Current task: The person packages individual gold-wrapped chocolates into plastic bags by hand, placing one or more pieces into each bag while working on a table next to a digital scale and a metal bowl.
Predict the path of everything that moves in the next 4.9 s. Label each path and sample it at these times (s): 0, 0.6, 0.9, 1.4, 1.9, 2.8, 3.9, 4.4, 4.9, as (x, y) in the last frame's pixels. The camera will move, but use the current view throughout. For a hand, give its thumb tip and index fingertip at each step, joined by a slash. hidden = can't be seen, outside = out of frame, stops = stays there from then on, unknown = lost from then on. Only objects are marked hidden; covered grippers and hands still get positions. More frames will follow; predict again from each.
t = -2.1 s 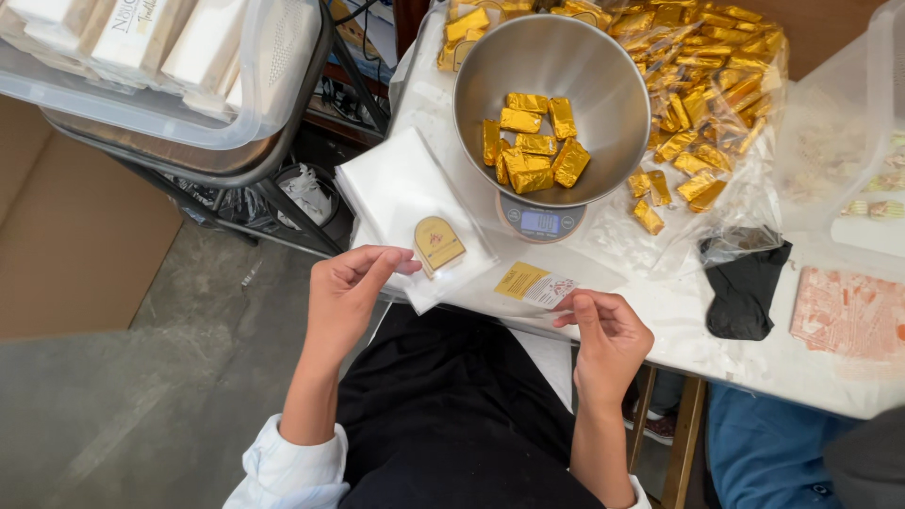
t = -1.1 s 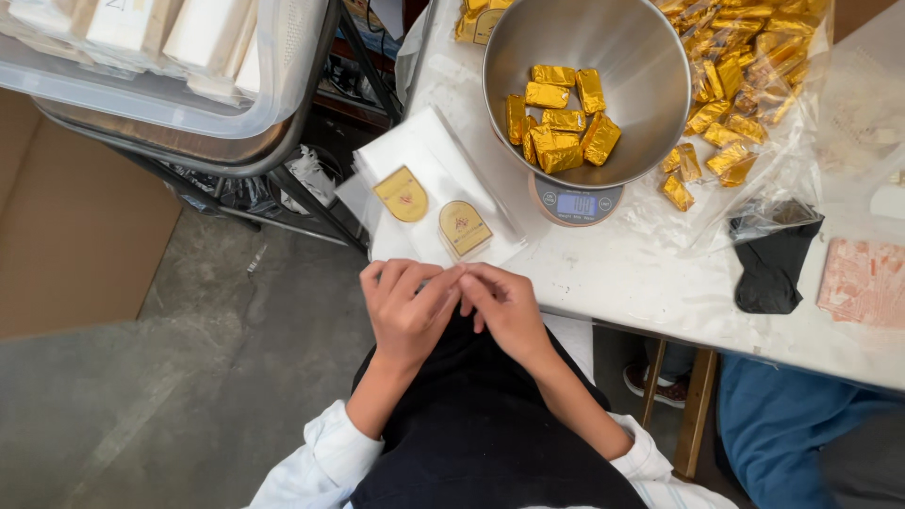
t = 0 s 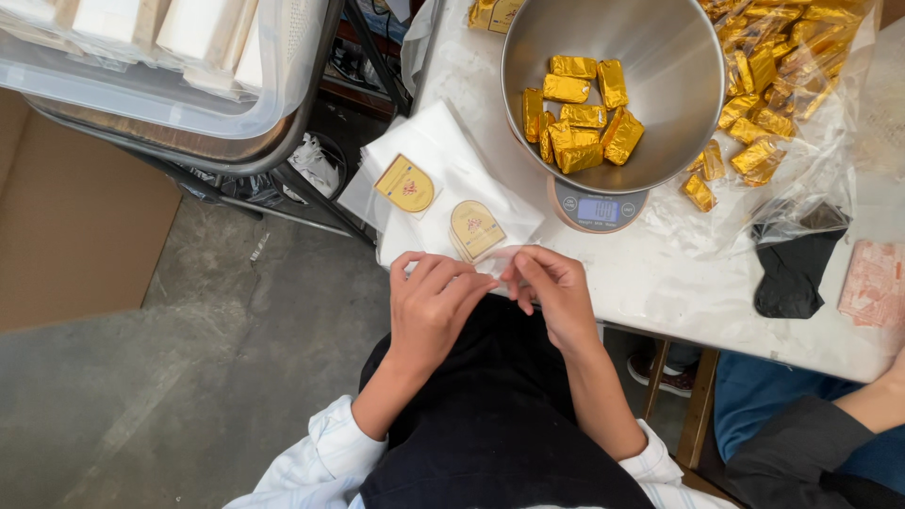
clear plastic bag with yellow label: (431, 212) (428, 226) (427, 236) (423, 230) (430, 231) (458, 233) stops
digital scale with metal bowl: (612, 103) (612, 103) (612, 103) (612, 103) (612, 103) (612, 103) (630, 101) (648, 71) (658, 59)
batch of gold-wrapped chocolates: (581, 115) (581, 115) (581, 115) (581, 115) (581, 115) (581, 115) (592, 134) (535, 176) (525, 163)
left hand: (490, 277)/(488, 280) (484, 286)/(469, 294) (499, 300)/(478, 311) (506, 341)/(506, 240) (501, 284)/(497, 199) (482, 272)/(488, 209) stops
right hand: (519, 256)/(505, 258) (508, 262)/(523, 263) (492, 280)/(491, 278) (491, 270)/(488, 248) (484, 266)/(482, 235) (601, 243)/(615, 235) (671, 200)/(716, 120) (695, 178)/(801, 95) (677, 137)/(691, 103)

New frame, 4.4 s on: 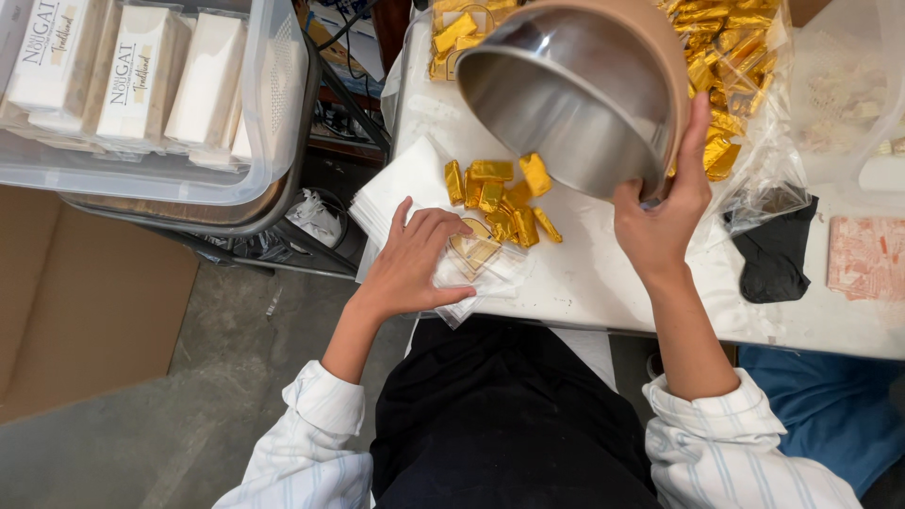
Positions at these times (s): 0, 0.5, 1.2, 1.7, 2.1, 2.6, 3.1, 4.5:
digital scale with metal bowl: (577, 96) (593, 84) (575, 74) (570, 74) (570, 74) (570, 74) (571, 77) (584, 117)
gold-wrapped chocolate: hidden (548, 229) (548, 229) (548, 229) (548, 229) (548, 229) (548, 229) (570, 260)
right hand: (642, 181)/(706, 98) (623, 147)/(630, 116) (638, 111)/(636, 91) (766, 102)/(739, 85) (692, 139)/(706, 100) (671, 227)/(666, 214) (650, 165)/(640, 165) (567, 272)/(573, 251)

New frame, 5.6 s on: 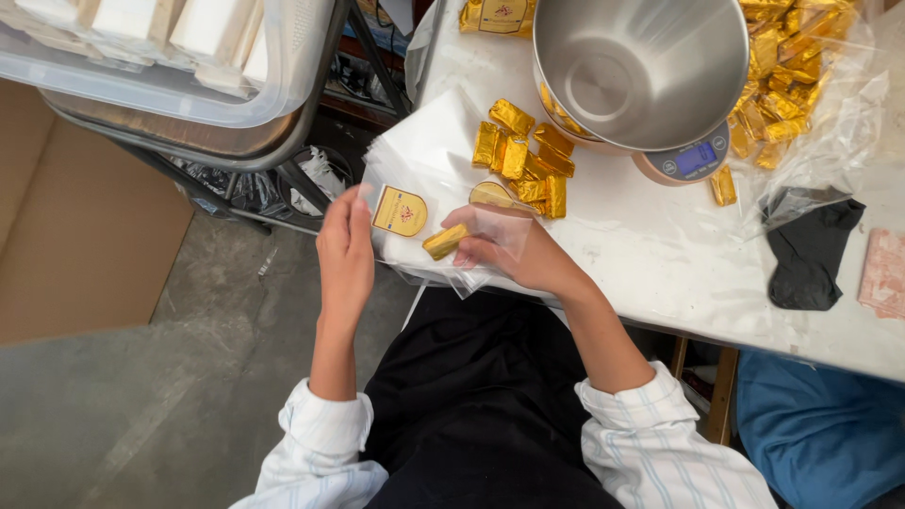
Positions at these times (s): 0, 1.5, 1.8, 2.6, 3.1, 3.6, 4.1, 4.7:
clear plastic bag with yellow label: (445, 230) (593, 303) (598, 309) (603, 314) (612, 305) (609, 296) (601, 303) (598, 289)
gold-wrapped chocolate: (445, 240) (517, 304) (527, 308) (512, 306) (515, 291) (521, 282) (509, 284) (523, 252)
left hand: (358, 203)/(366, 185) (520, 260)/(540, 248) (509, 269)/(520, 256) (508, 274)/(530, 269) (513, 297)/(510, 236) (503, 305)/(485, 219) (527, 326)/(489, 214) (519, 282)/(476, 211)
right hand: (463, 237)/(443, 220) (589, 320)/(548, 298) (602, 319)/(558, 279) (568, 322)/(533, 299) (581, 311)/(551, 293) (582, 311)/(554, 322) (593, 327)/(569, 318) (583, 320)/(550, 284)

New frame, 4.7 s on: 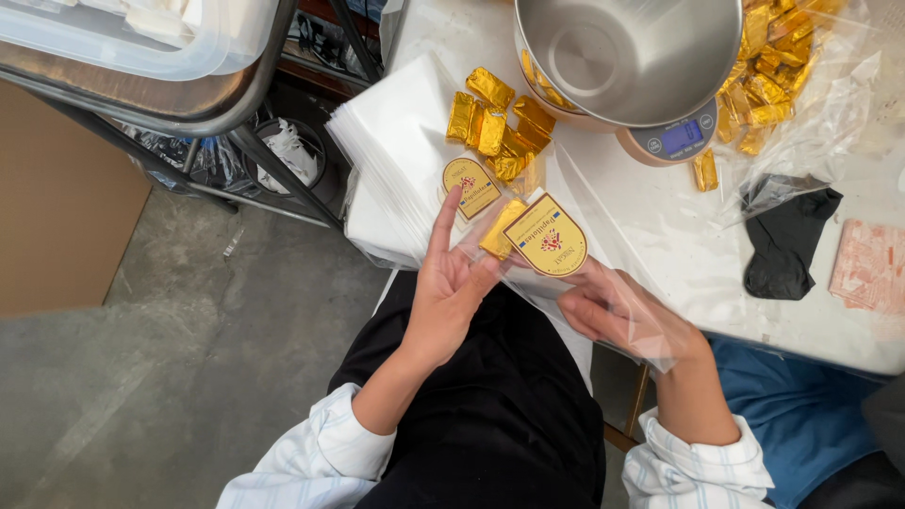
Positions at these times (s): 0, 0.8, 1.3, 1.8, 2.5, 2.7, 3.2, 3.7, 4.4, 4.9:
clear plastic bag with yellow label: (583, 271) (579, 287) (590, 269) (591, 277) (552, 291) (554, 293) (397, 204) (410, 204) (523, 285) (539, 313)
gold-wrapped chocolate: (503, 229) (496, 246) (511, 222) (507, 234) (460, 255) (463, 259) (314, 224) (330, 228) (430, 270) (453, 283)
gold-wrapped chocolate: (534, 174) (534, 174) (534, 174) (534, 174) (534, 174) (534, 174) (534, 174) (590, 206) (495, 304) (485, 258)
left hand: (499, 262)/(454, 184) (528, 279)/(502, 194) (531, 255)/(524, 204) (521, 264)/(521, 215) (497, 277)/(491, 215) (507, 287)/(505, 222) (325, 212)/(319, 185) (336, 213)/(337, 188) (454, 271)/(455, 235) (488, 290)/(488, 251)
right hand: (565, 304)/(531, 266) (561, 294)/(537, 281) (571, 287)/(560, 263) (575, 309)/(566, 264) (528, 316)/(522, 306) (533, 324)/(524, 315) (571, 200)/(570, 181) (594, 213)/(595, 201) (508, 312)/(495, 309) (509, 328)/(482, 313)

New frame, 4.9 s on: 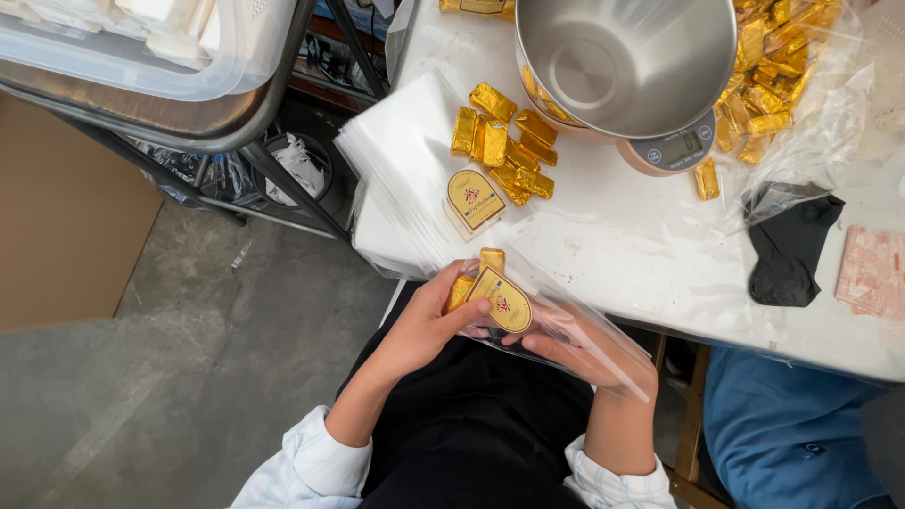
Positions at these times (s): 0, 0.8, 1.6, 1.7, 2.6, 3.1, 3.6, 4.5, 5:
clear plastic bag with yellow label: (544, 322) (558, 329) (543, 313) (496, 283) (468, 260) (538, 312) (557, 317) (550, 313) (471, 247)
gold-wrapped chocolate: (460, 294) (471, 300) (454, 308) (414, 291) (391, 284) (451, 316) (469, 316) (462, 318) (393, 276)
gold-wrapped chocolate: (491, 269) (511, 267) (466, 260) (412, 236) (372, 224) (457, 259) (479, 269) (467, 259) (366, 215)
gold-wrapped chocolate: (534, 182) (534, 182) (534, 182) (534, 182) (564, 257) (493, 300) (492, 280) (481, 267) (382, 215)
left hand: (493, 300)/(493, 263) (508, 306)/(511, 286) (479, 285)/(484, 249) (427, 258)/(424, 227) (387, 245)/(388, 216) (462, 282)/(474, 253) (496, 315)/(496, 270) (483, 294)/(487, 251) (399, 247)/(393, 208)
right hand: (515, 337)/(488, 323) (550, 358)/(524, 299) (558, 356)/(529, 293) (597, 314)/(573, 280) (566, 271)/(561, 267) (521, 320)/(506, 315) (536, 338)/(504, 289) (528, 340)/(493, 277) (649, 237)/(641, 223)

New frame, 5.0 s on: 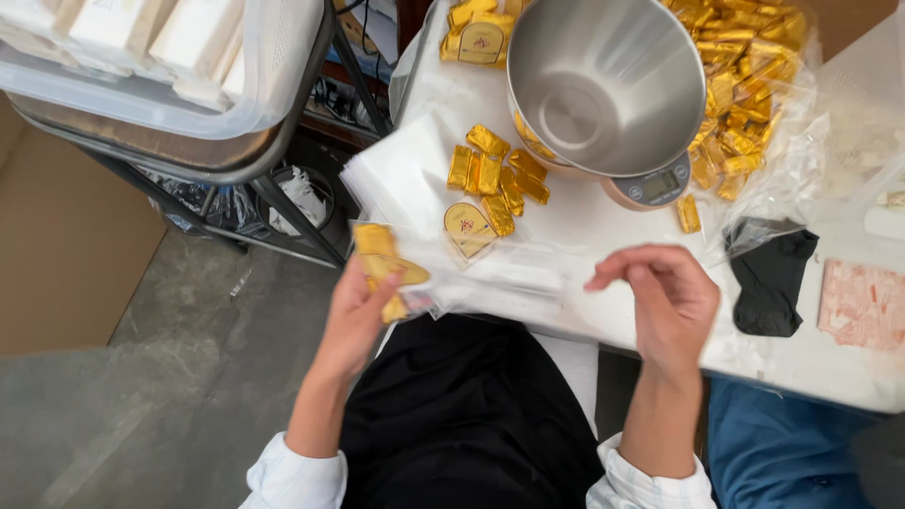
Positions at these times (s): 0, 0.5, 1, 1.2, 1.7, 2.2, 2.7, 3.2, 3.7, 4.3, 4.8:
clear plastic bag with yellow label: (467, 276) (431, 183) (481, 207) (498, 230) (512, 244) (506, 241) (512, 250) (485, 230) (471, 197) (491, 217) (501, 252)
gold-wrapped chocolate: (392, 303) (378, 248) (408, 241) (414, 249) (426, 256) (429, 258) (431, 256) (407, 252) (400, 240) (408, 247) (418, 258)
gold-wrapped chocolate: (368, 245) (331, 194) (388, 182) (411, 186) (436, 196) (436, 195) (442, 197) (402, 187) (391, 180) (402, 181) (422, 193)
gold-wrapped chocolate: (383, 245) (347, 190) (403, 181) (427, 188) (451, 199) (452, 196) (455, 200) (418, 189) (405, 180) (417, 184) (438, 197)
gold-wrapped chocolate: (498, 215) (499, 204) (626, 211) (567, 250) (474, 248) (444, 249) (440, 252) (419, 250) (409, 236) (418, 245) (431, 258)
gold-wrapped chocolate: (530, 185) (530, 185) (530, 185) (530, 185) (530, 185) (530, 185) (530, 185) (530, 185) (562, 209) (608, 243) (523, 264)
left hand: (398, 275)/(393, 239) (362, 216)/(350, 186) (413, 209)/(403, 170) (430, 219)/(436, 182) (449, 235)/(458, 199) (452, 247)/(458, 202) (452, 248)/(461, 191) (424, 246)/(413, 186) (404, 222)/(401, 180) (416, 233)/(413, 181) (437, 258)/(436, 194)
right hand: (632, 266)/(625, 254) (492, 208)/(498, 190) (632, 232)/(663, 241) (584, 274)/(580, 264) (487, 256)/(467, 246) (467, 260)/(457, 249) (466, 279)/(448, 274) (583, 258)/(557, 227) (523, 209)/(518, 178) (622, 259)/(621, 244) (595, 273)/(541, 262)

